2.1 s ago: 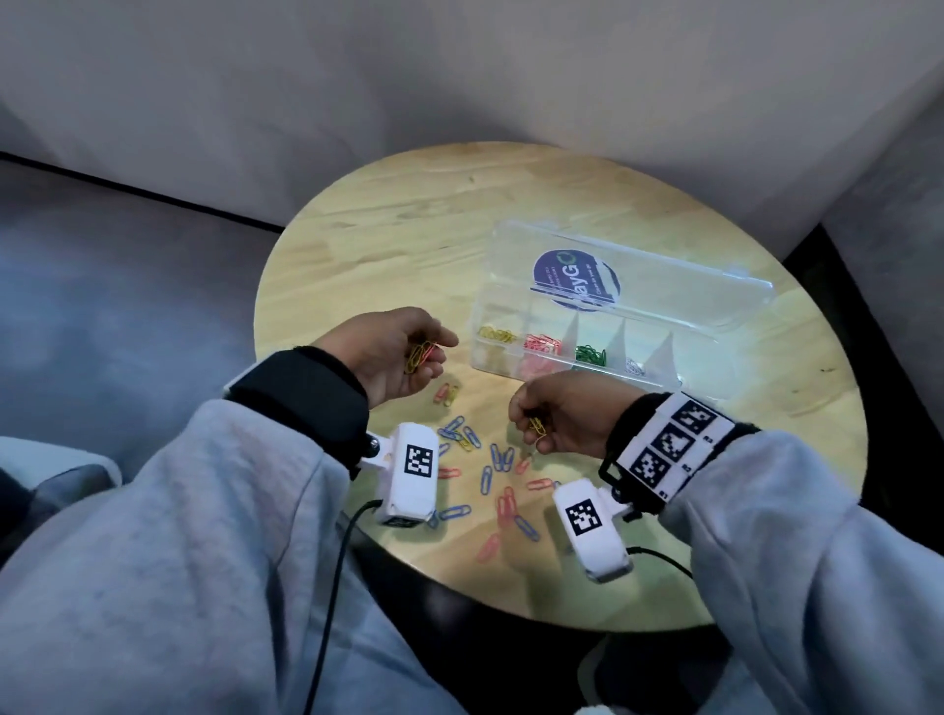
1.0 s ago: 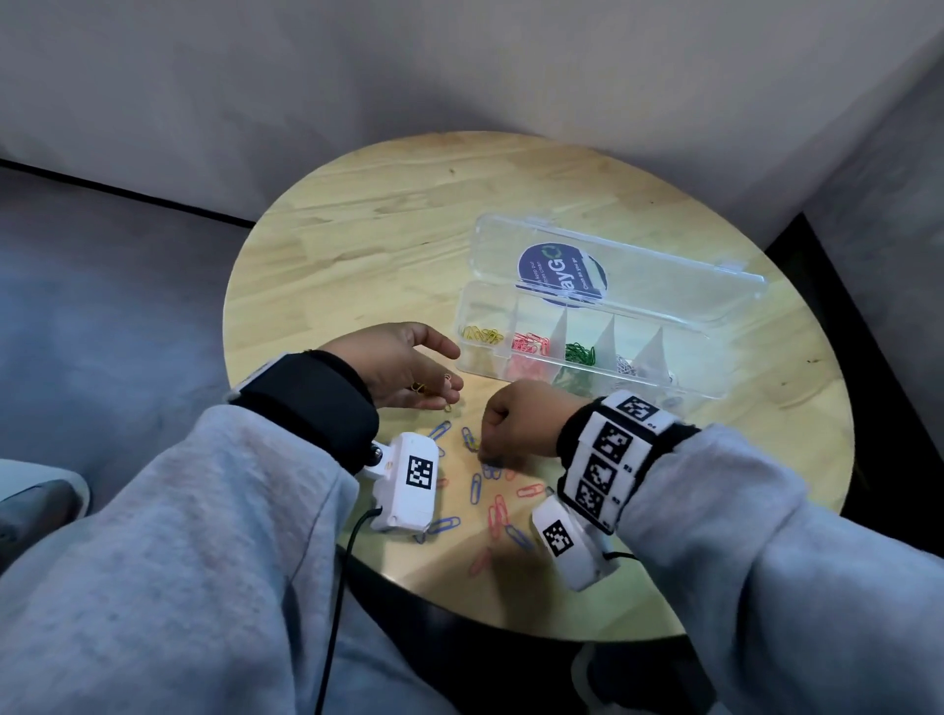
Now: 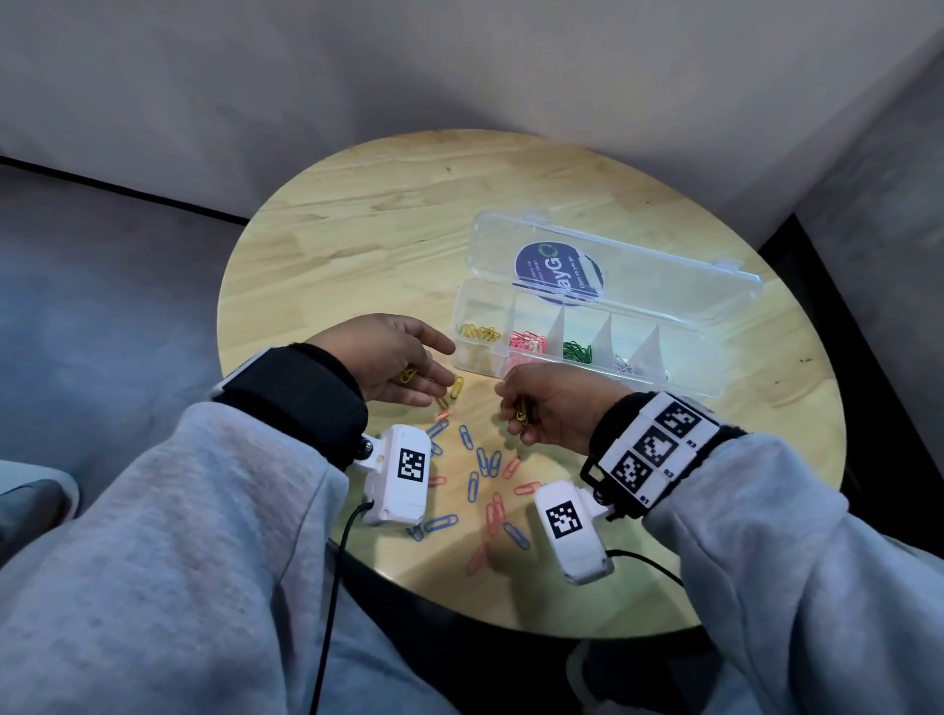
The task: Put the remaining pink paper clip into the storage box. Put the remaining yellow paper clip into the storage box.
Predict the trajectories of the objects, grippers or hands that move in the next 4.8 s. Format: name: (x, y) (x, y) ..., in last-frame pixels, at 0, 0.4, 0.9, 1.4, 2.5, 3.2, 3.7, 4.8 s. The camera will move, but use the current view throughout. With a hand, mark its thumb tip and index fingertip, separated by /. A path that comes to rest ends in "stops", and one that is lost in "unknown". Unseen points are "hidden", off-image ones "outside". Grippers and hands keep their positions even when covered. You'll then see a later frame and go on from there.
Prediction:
bunch of yellow paper clips: (407, 376) (421, 363) (440, 346) (457, 331) (495, 331) hidden hidden hidden
bunch of yellow paper clips: (522, 411) (516, 393) (507, 370) (499, 347) hidden hidden hidden hidden
left hand: (424, 364)/(452, 355) (416, 381)/(436, 381) (434, 411)/(440, 403) (456, 338)/(448, 339) (490, 294)/(496, 293) (418, 458)/(435, 421) (426, 456)/(432, 433) (443, 460)/(440, 447)
right hand: (493, 392)/(508, 398) (481, 405)/(459, 384) (480, 422)/(477, 419) (507, 363)/(518, 359) (554, 338)/(541, 330) (571, 510)/(554, 415) (567, 554)/(539, 435) (561, 498)/(561, 493)

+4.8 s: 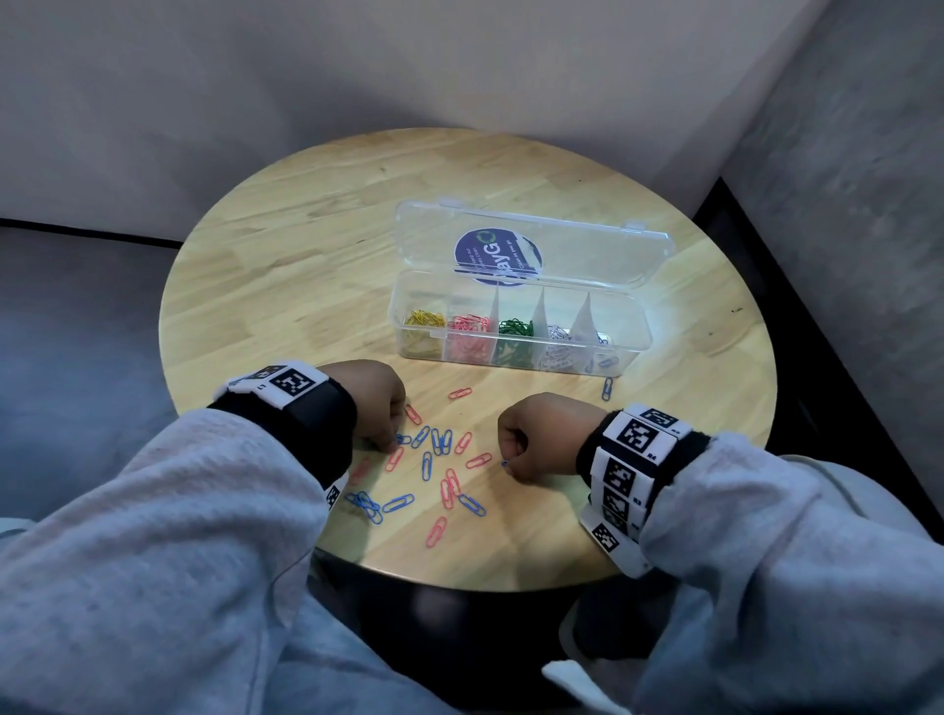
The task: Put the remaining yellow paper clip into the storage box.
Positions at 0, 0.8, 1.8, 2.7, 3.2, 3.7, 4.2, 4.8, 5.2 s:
bunch of blue paper clips: hidden (397, 389) hidden (311, 341) (297, 334) hidden hidden hidden hidden
bunch of blue paper clips: hidden hidden (555, 408) hidden hidden hidden (527, 428) (528, 447) hidden
blue paper clip: (608, 388) (607, 390) (519, 391) hidden hidden hidden hidden hidden hidden
left hand: (396, 446)/(392, 433) (417, 373)/(418, 370) (401, 439)/(393, 434) (343, 337)/(330, 328) (330, 323)/(341, 322) (373, 386)/(360, 390) (433, 492)/(439, 477) (424, 489)/(430, 481) (433, 449)/(430, 444)
right hand: (512, 465)/(511, 460) (604, 387)/(633, 406) (530, 403)/(522, 400) (467, 494)/(461, 480) (367, 520)/(384, 481) (419, 469)/(416, 467) (522, 419)/(520, 422) (507, 434)/(505, 432) (475, 471)/(496, 456)

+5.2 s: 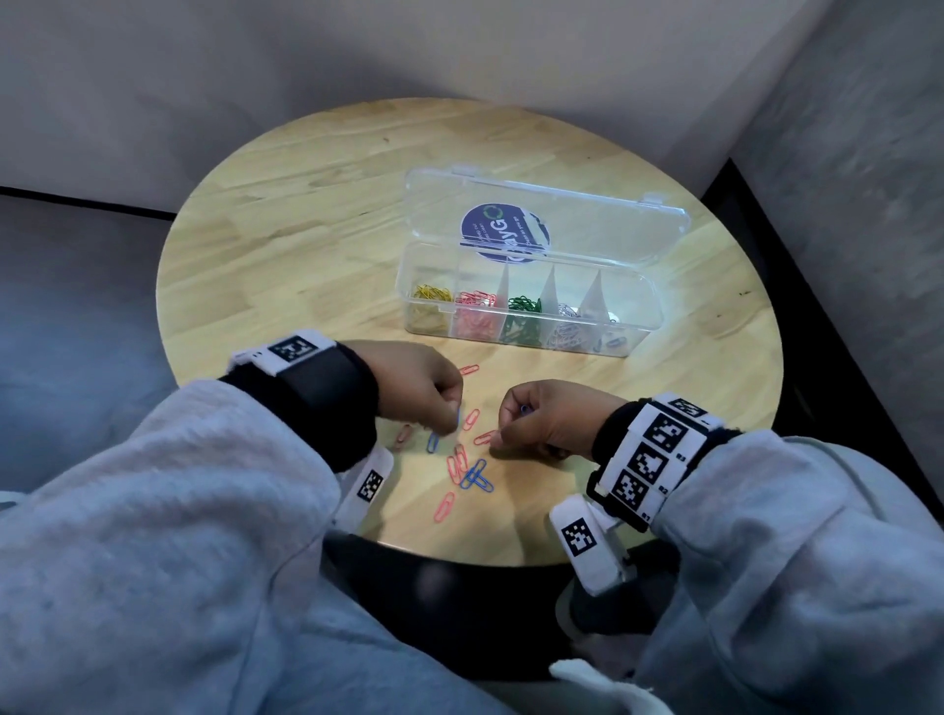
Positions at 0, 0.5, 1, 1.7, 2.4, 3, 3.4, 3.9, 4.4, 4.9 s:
bunch of blue paper clips: hidden (388, 330) hidden hidden hidden (415, 318) (419, 319) (427, 327) (401, 338) (435, 323)
bunch of blue paper clips: hidden hidden hidden (538, 393) hidden hidden hidden hidden (534, 395) (608, 368)
left hand: (443, 424)/(440, 418) (397, 318)/(394, 306) (445, 417)/(417, 404) (434, 419)/(419, 410) (433, 398)/(419, 397) (417, 336)/(405, 335) (419, 339)/(408, 332) (426, 351)/(415, 337) (441, 330)/(447, 330) (461, 300)/(475, 304)
right hand: (484, 447)/(505, 433) (470, 484)/(471, 457) (492, 465)/(493, 464) (515, 380)/(510, 370) (470, 403)/(505, 397) (432, 422)/(475, 413) (450, 419)/(478, 413) (460, 430)/(468, 434) (508, 390)/(512, 383) (595, 351)/(589, 348)

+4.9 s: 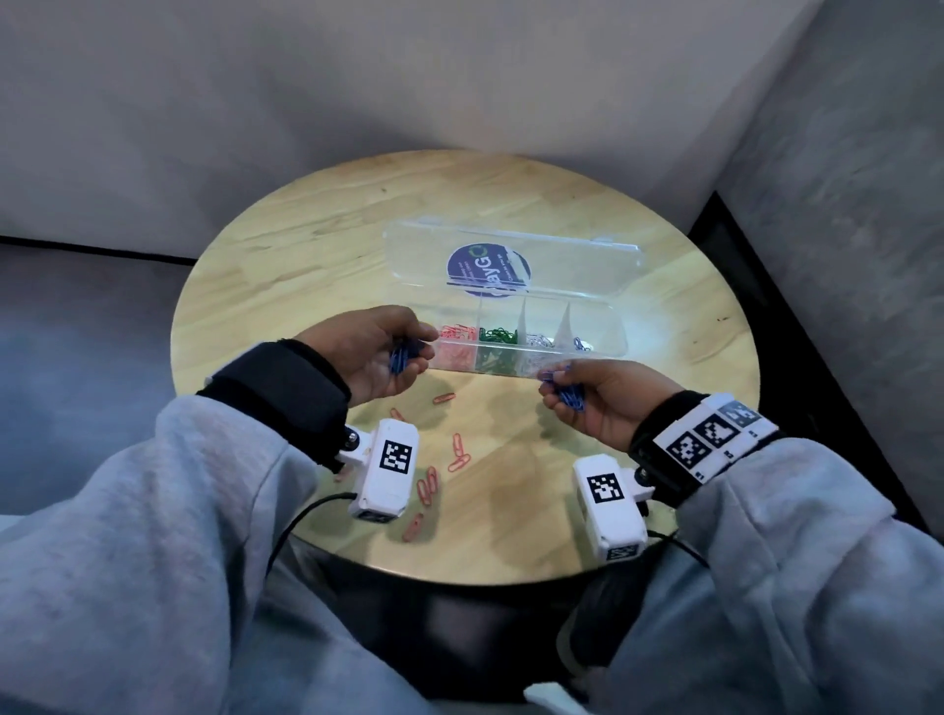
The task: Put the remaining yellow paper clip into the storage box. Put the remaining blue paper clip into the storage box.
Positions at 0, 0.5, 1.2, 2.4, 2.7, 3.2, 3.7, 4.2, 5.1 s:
bunch of blue paper clips: (401, 355) (556, 335) (598, 338) hidden hidden hidden hidden hidden hidden
bunch of blue paper clips: (568, 394) (634, 331) (604, 340) hidden hidden hidden hidden hidden hidden
pink paper clip: (443, 398) (443, 398) (443, 398) (443, 398) (447, 420) hidden hidden hidden hidden
left hand: (425, 334)/(434, 338) (580, 287)/(585, 306) (610, 256)/(607, 278) (363, 395)/(367, 398) (358, 402)/(357, 413) (381, 383)/(388, 371) (386, 426)/(362, 425) (368, 443)/(359, 435) (385, 465)/(363, 460)
right hand: (555, 378)/(545, 376) (640, 295)/(622, 310) (629, 283)/(605, 303) (454, 426)/(445, 401) (457, 418)/(456, 418) (486, 411)/(468, 406) (457, 447)/(462, 431) (443, 458)/(455, 442) (463, 453)/(471, 429)

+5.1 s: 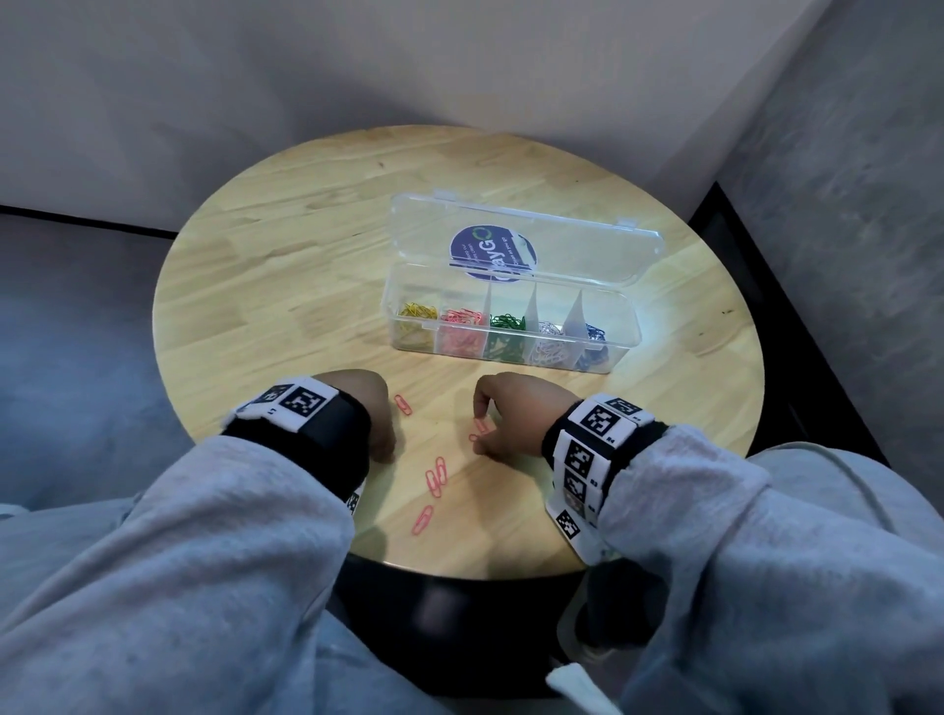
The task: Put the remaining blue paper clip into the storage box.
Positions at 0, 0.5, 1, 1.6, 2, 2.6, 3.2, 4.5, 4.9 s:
bunch of pink paper clips: hidden (395, 380) (375, 373) hidden hidden hidden hidden hidden hidden
bunch of pink paper clips: hidden (481, 440) (495, 425) (525, 406) hidden hidden hidden hidden (479, 425)
left hand: (390, 455)/(367, 450) (390, 382)/(382, 365) (409, 351)/(390, 360) (394, 411)/(380, 397) (414, 410)/(398, 404) (353, 397)/(345, 393) (361, 419)/(349, 424) (359, 460)/(338, 453) (363, 440)/(352, 441)
right hand: (473, 443)/(481, 418) (487, 444)/(494, 447) (501, 436)/(503, 436) (523, 396)/(512, 398) (468, 416)/(511, 414) (430, 480)/(457, 460) (455, 459)/(463, 457) (436, 501)/(437, 485) (454, 406)/(457, 411)

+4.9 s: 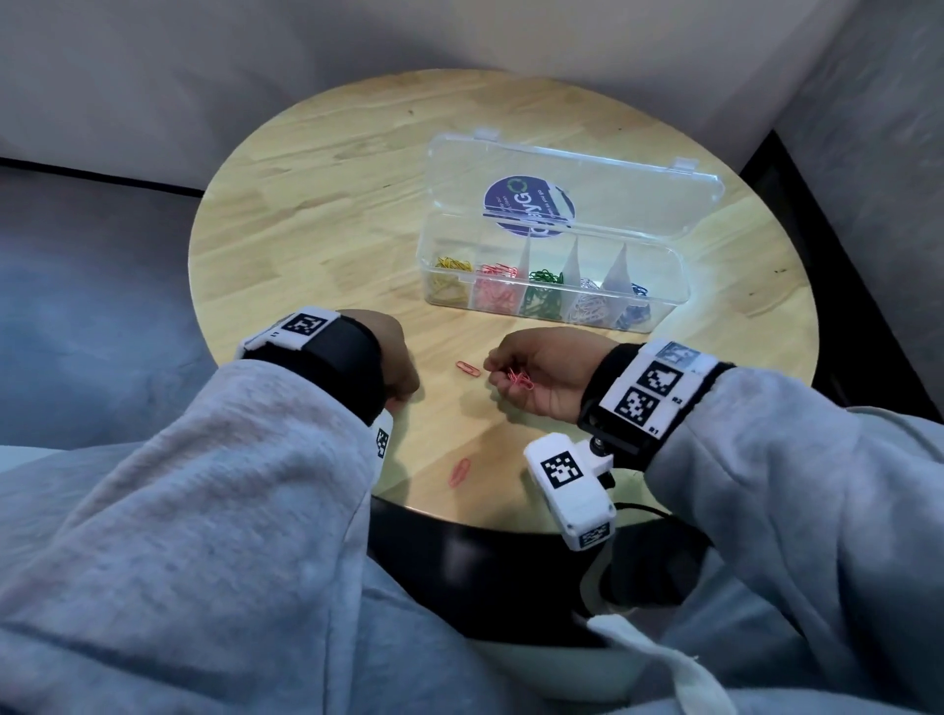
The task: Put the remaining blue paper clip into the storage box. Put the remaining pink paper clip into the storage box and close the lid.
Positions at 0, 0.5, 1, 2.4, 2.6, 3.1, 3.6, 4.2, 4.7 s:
clear plastic storage box with hinged lid: (562, 237) (562, 237) (562, 237) (562, 237) (562, 237) (562, 237) (553, 243) (550, 276) (545, 275)
bunch of pink paper clips: hidden (420, 327) hidden (492, 314) (481, 287) (498, 220) hidden hidden hidden
bunch of pink paper clips: (518, 380) (549, 376) hidden (621, 350) (609, 307) (510, 255) hidden hidden hidden
left hand: (400, 393)/(389, 393) (426, 306)/(429, 310) (445, 329)/(440, 326) (484, 322)/(485, 324) (484, 283)/(487, 283) (521, 200)/(521, 195) (472, 187)/(474, 117) (483, 269)/(467, 237) (472, 281)/(450, 258)
right hand: (492, 361)/(495, 365) (514, 356)/(520, 360) (458, 461)/(447, 443) (612, 332)/(606, 322) (613, 295)/(588, 282) (535, 226)/(536, 207) (652, 211)/(649, 148) (640, 288)/(615, 248) (634, 295)/(612, 245)

